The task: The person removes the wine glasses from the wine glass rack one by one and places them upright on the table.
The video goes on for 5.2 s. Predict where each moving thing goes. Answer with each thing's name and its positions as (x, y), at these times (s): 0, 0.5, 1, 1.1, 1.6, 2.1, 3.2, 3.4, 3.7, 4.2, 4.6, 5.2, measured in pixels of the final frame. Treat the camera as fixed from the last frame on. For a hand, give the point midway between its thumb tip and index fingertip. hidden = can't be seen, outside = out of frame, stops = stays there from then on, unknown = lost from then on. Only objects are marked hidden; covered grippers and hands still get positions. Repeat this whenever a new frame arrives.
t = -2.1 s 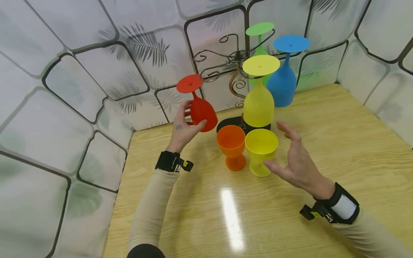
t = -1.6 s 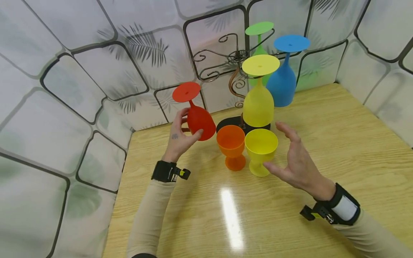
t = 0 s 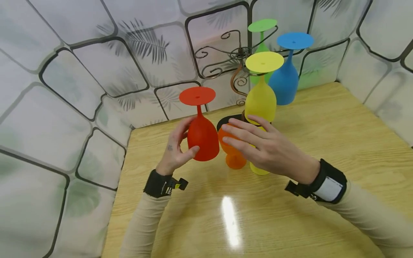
red plastic wine glass: (202, 130) (207, 138) (213, 142) (214, 143) (216, 143) (217, 144) (226, 137) (221, 138) (216, 143) (210, 149) (209, 152) (210, 156)
left hand: (200, 130) (205, 136) (209, 139) (210, 140) (208, 141) (204, 143) (206, 141) (204, 140) (202, 142) (203, 143) stops
right hand: (232, 141) (219, 144) (217, 153) (217, 153) (218, 151) (219, 153) (223, 146) (218, 147) (214, 152) (210, 154) (214, 149) (214, 154)

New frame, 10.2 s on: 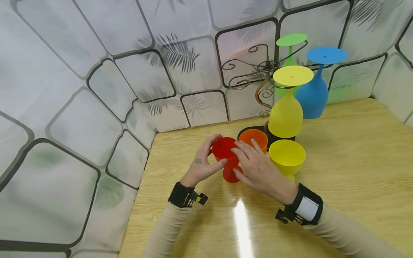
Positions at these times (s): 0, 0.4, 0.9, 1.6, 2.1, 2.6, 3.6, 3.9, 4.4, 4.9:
yellow plastic wine glass: (287, 108) (287, 108) (287, 108) (286, 111) (285, 110) (283, 114) (276, 112) (276, 111) (279, 109) (286, 109)
left hand: (224, 146) (223, 144) (224, 134) (240, 126) (257, 118) (265, 117) (268, 116) (269, 115) (273, 113) (280, 114)
right hand: (234, 161) (235, 159) (267, 131) (288, 109) (287, 109) (284, 115) (276, 112) (275, 110) (278, 107) (286, 108)

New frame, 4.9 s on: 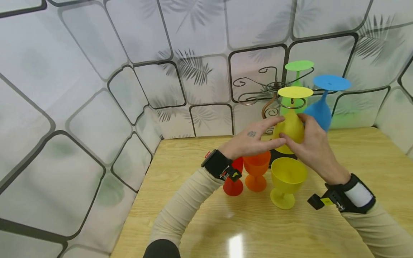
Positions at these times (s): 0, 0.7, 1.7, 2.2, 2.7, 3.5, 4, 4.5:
yellow plastic wine glass: (290, 125) (299, 128) (304, 137) (304, 139) (301, 140) (295, 143) (294, 145) (298, 148)
left hand: (284, 129) (291, 133) (296, 137) (300, 145) (297, 146) (290, 145) stops
right hand: (290, 125) (299, 127) (304, 136) (306, 138) (306, 138) (301, 153) (292, 153) (291, 156)

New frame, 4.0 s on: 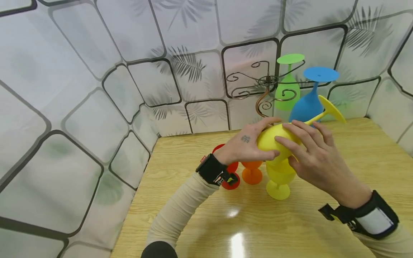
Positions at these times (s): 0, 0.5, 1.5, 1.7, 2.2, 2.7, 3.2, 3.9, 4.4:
yellow plastic wine glass: (285, 137) (289, 140) (287, 142) (287, 145) (285, 153) (273, 157) (264, 160) (257, 164) (255, 169)
left hand: (279, 136) (279, 135) (267, 137) (267, 138) (268, 142) (262, 145) (256, 149) (250, 158) (249, 162)
right hand: (283, 145) (283, 148) (294, 146) (295, 145) (290, 151) (278, 154) (267, 157) (263, 158) (261, 164)

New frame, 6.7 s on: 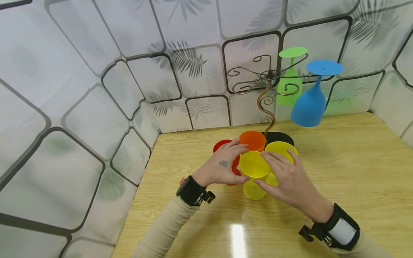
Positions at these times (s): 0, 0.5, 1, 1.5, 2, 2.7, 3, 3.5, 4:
blue plastic wine glass: (311, 100) (311, 100) (311, 100) (311, 100) (311, 100) (311, 100) (311, 102) (306, 101) (302, 100)
left hand: (249, 165) (250, 164) (250, 162) (251, 162) (248, 145) (270, 123) (277, 119) (284, 116) (291, 115)
right hand: (258, 167) (258, 169) (257, 169) (258, 168) (309, 118) (313, 97) (312, 99) (306, 100) (301, 98)

